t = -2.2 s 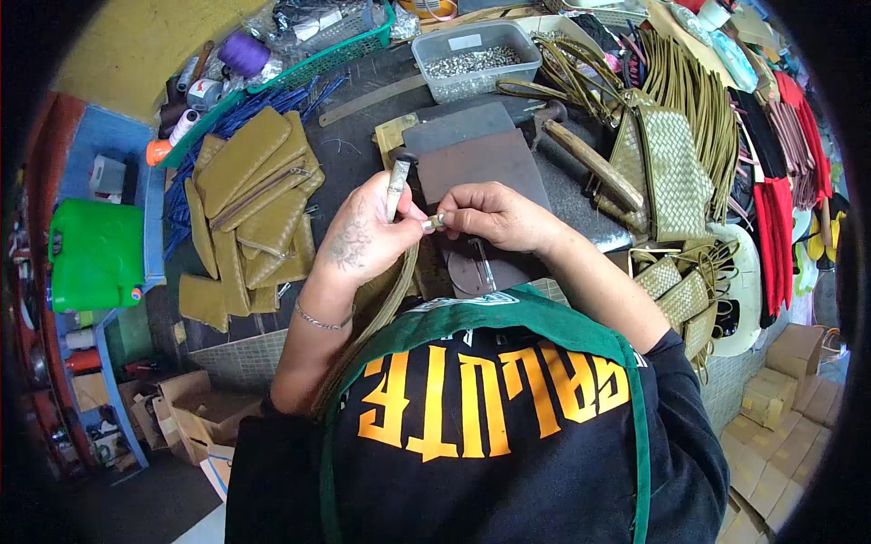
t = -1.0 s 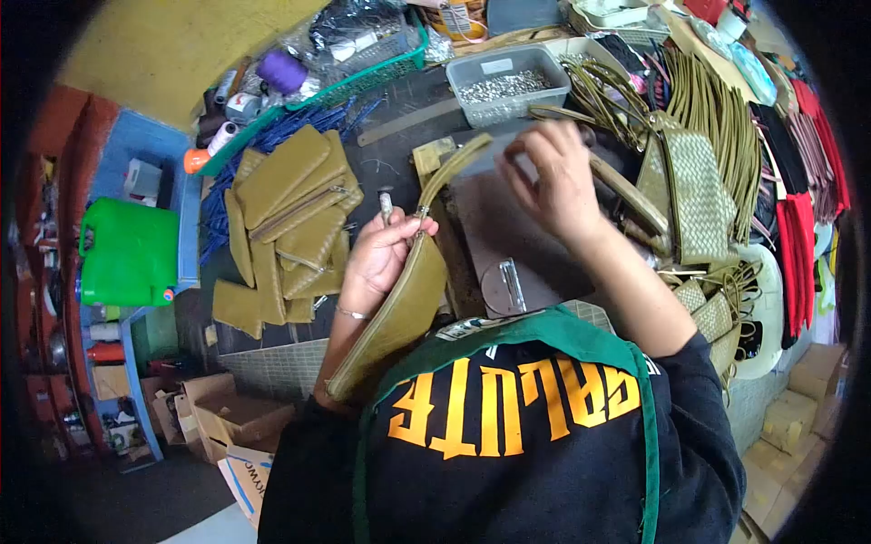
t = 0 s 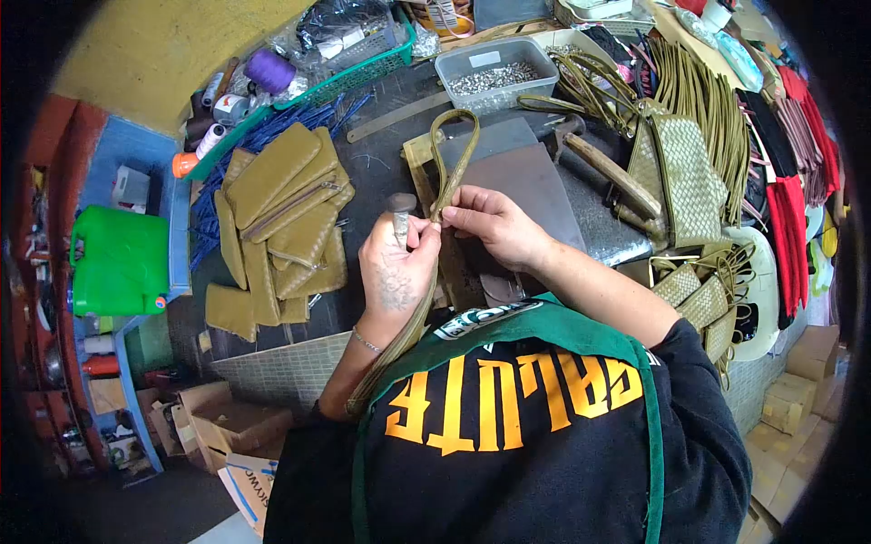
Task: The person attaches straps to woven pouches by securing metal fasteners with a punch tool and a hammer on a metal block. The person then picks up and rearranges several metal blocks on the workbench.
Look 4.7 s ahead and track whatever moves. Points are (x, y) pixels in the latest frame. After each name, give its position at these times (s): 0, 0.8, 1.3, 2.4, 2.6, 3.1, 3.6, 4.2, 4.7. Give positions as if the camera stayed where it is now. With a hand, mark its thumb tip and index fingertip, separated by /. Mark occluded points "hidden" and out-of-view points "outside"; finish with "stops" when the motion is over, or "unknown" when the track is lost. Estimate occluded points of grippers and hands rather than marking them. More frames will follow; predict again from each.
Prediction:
metal punch tool: (401, 222) (410, 218) (361, 182) (511, 161) outside (364, 167) (399, 176) (439, 200) (452, 209)
olive woven pouch with strap: (410, 320) (427, 299) (749, 326) hidden hidden hidden hidden hidden hidden
olive woven pouch with strap: (690, 180) (690, 180) (690, 180) (768, 107) (659, 106) (401, 272) (399, 303) (410, 300) (415, 303)
left hand: (434, 225)/(415, 237) (438, 221)/(432, 212) (371, 169)/(377, 165) (571, 198)/(516, 201) (658, 3)/outside (403, 178)/(375, 189) (422, 201)/(415, 207) (465, 226)/(451, 223) (471, 237)/(470, 218)
right hand: (443, 210)/(439, 220) (447, 207)/(431, 207) (828, 297)/(821, 292) unknown

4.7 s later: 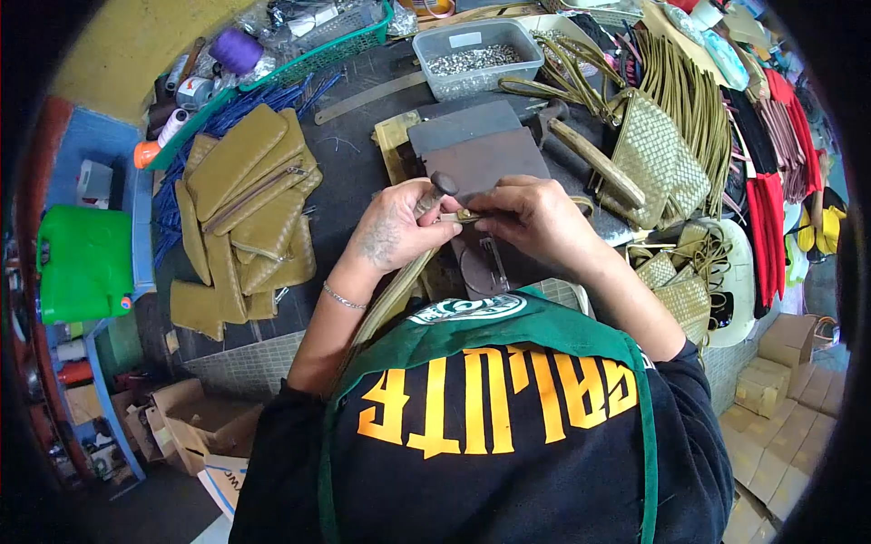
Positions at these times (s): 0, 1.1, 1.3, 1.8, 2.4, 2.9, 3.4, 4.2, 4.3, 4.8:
metal punch tool: (431, 196) (437, 212) (438, 215) (443, 222) (416, 202) (437, 204) (466, 208) (445, 215) (444, 214) (439, 212)
olive woven pouch with strap: (391, 296) (397, 300) (401, 300) (411, 300) (409, 293) (409, 292) (407, 305) (411, 296) stops
left hand: (453, 226)/(451, 206) (450, 230)/(441, 218) (445, 228)/(435, 222) (452, 231)/(442, 225) (446, 225)/(428, 223) (457, 222)/(457, 208) (471, 230)/(462, 214) (466, 230)/(459, 222) stops
right hand: (486, 229)/(480, 208) (480, 234)/(471, 221) (477, 233)/(470, 221) (479, 230)/(470, 219) (475, 231)/(471, 220) (477, 231)/(472, 219) (478, 229)/(471, 194) (510, 223)/(504, 215) (501, 225)/(497, 213) (471, 244)/(474, 225)

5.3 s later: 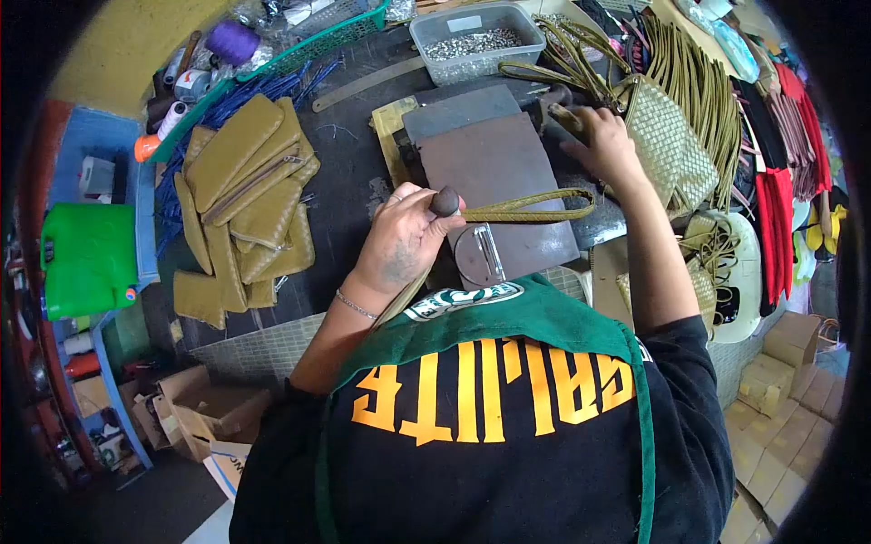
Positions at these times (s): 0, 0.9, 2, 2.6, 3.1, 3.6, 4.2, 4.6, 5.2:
metal punch tool: (445, 204) (451, 198) (441, 206) (452, 209) (447, 201) (413, 187) (401, 192) (411, 194) (396, 181)
wooden-handled hammer: (572, 125) (570, 132) (541, 190) (639, 77) (561, 94) (562, 118) (585, 142) stops
left hand: (462, 221)/(453, 210) (456, 216)/(457, 207) (463, 226)/(444, 217) (457, 227)/(453, 219) (461, 224)/(454, 217) (428, 210)/(420, 208) (426, 218)/(418, 209) (438, 226)/(425, 214) (430, 213)/(408, 202)
right hand: (570, 141)/(575, 108) (586, 170)/(583, 129) (530, 230)/(537, 190) (621, 145)/(609, 68) (573, 119)/(570, 86) (551, 133)/(553, 98) (486, 226)/(482, 205) (466, 235)/(460, 213) (479, 194)/(453, 173)

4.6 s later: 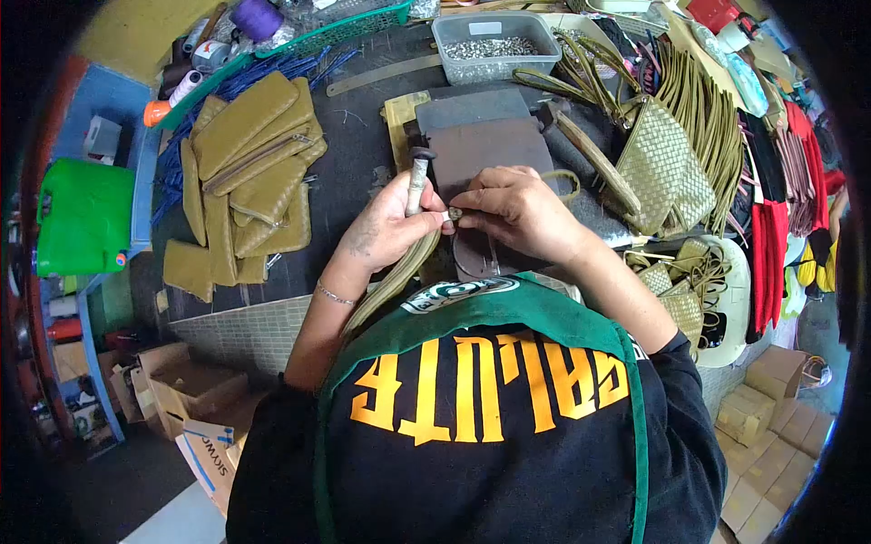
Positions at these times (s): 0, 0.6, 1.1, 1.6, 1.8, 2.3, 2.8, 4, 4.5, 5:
metal punch tool: (418, 180) (406, 164) (389, 158) (376, 163) (378, 167) (399, 174) (401, 174) (453, 210) (457, 221) (416, 189)
olive woven pouch with strap: (396, 279) (401, 263) (390, 263) (391, 263) (394, 264) (382, 282) (382, 282) (392, 303) (400, 300) (393, 287)
left hand: (440, 213)/(430, 200) (435, 199)/(415, 185) (395, 183)/(389, 179) (404, 187)/(393, 182) (412, 192)/(394, 187) (423, 203)/(408, 196) (426, 207)/(408, 197) (459, 237)/(458, 218) (460, 235)/(452, 222) (430, 229)/(420, 221)
right hand: (467, 224)/(463, 202) (484, 186)/(462, 163) (461, 140)/(445, 124) (466, 131)/(449, 116) (474, 135)/(457, 119) (465, 210)/(441, 185) (457, 215)/(441, 201) (483, 230)/(481, 215) (484, 215)/(480, 204) (483, 222)/(473, 203)

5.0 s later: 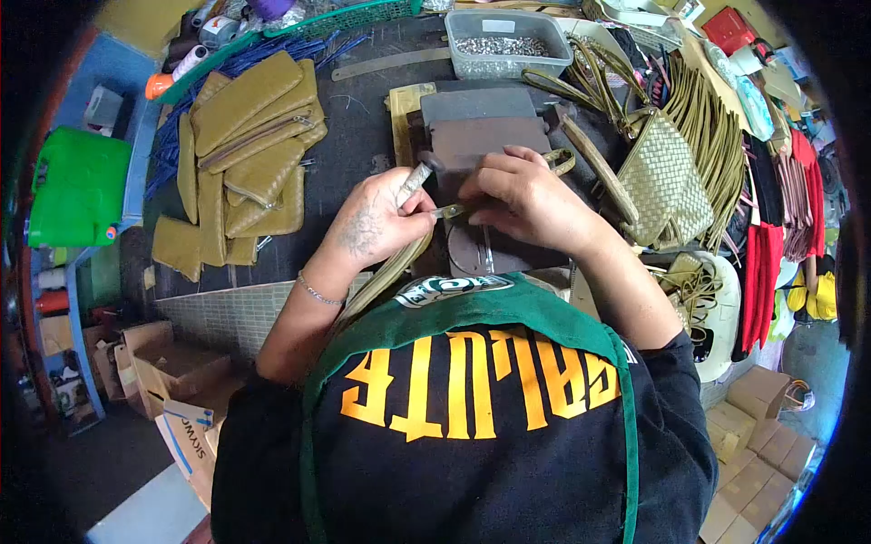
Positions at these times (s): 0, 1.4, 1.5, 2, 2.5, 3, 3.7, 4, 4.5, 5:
metal punch tool: (416, 180) (372, 158) (368, 168) (411, 83) (487, 128) (536, 203) (778, 195) (720, 153) (547, 140) (381, 164)
olive woven pouch with strap: (385, 277) (393, 249) (402, 258) (654, 292) (686, 364) hidden hidden hidden hidden hidden
olive woven pouch with strap: (660, 181) (660, 181) (660, 181) (660, 181) (660, 181) (641, 178) (784, 176) (712, 144) (271, 122) (352, 212)
left hand: (427, 221)/(418, 213) (417, 198)/(403, 187) (420, 200)/(401, 191) (429, 83)/(450, 92) (487, 115)/(505, 121) (556, 227)/(548, 224) (769, 192)/(781, 179) (703, 144)/(713, 140) (449, 90)/(463, 81) (363, 174)/(360, 174)
right hand: (482, 218)/(473, 198) (440, 193)/(445, 195) (438, 186)/(442, 187) (727, 282)/(718, 252) (741, 310)/(751, 313) (657, 92)/(661, 99) (808, 167)/(797, 160) (767, 121)/(750, 107) (654, 11)/(647, 9) (542, 85)/(559, 79)

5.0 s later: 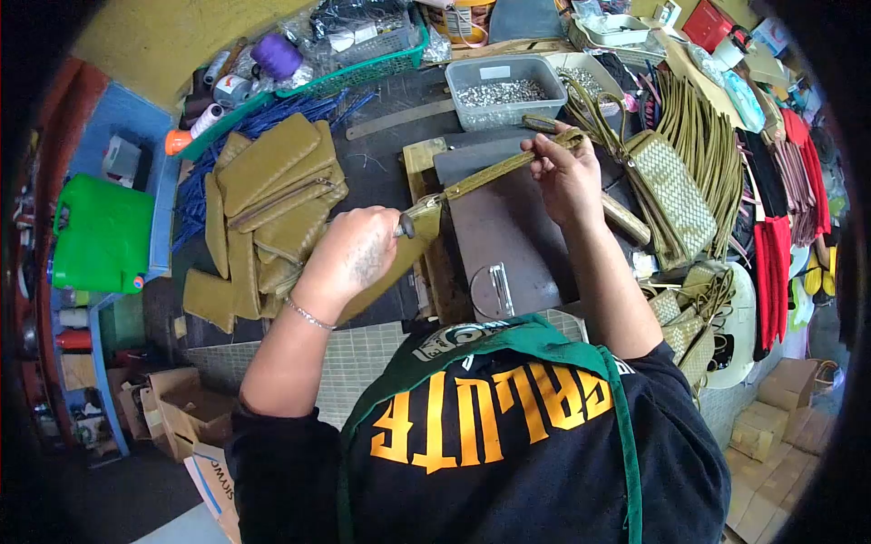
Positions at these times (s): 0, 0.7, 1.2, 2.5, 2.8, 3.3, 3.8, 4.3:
metal punch tool: (404, 226) (424, 262) (438, 286) (478, 261) (464, 243) (463, 238) (482, 261) (478, 256)
olive woven pouch with strap: (381, 269) (380, 297) (361, 310) (356, 359) (359, 361) (409, 318) (358, 369) (361, 372)
left hand: (389, 235)/(386, 236) (415, 282)/(414, 279) (408, 283)/(406, 281) (480, 263)/(473, 255) (475, 262)/(471, 248) (477, 254)/(479, 235) (489, 272)/(492, 254) (492, 270)/(491, 257)
right hand: (540, 136)/(554, 127) (548, 189)/(564, 174) (559, 219)/(576, 207) (563, 218)/(583, 190) (504, 271)/(495, 259) (504, 267)/(499, 256) (506, 265)/(504, 257) (601, 186)/(609, 170)

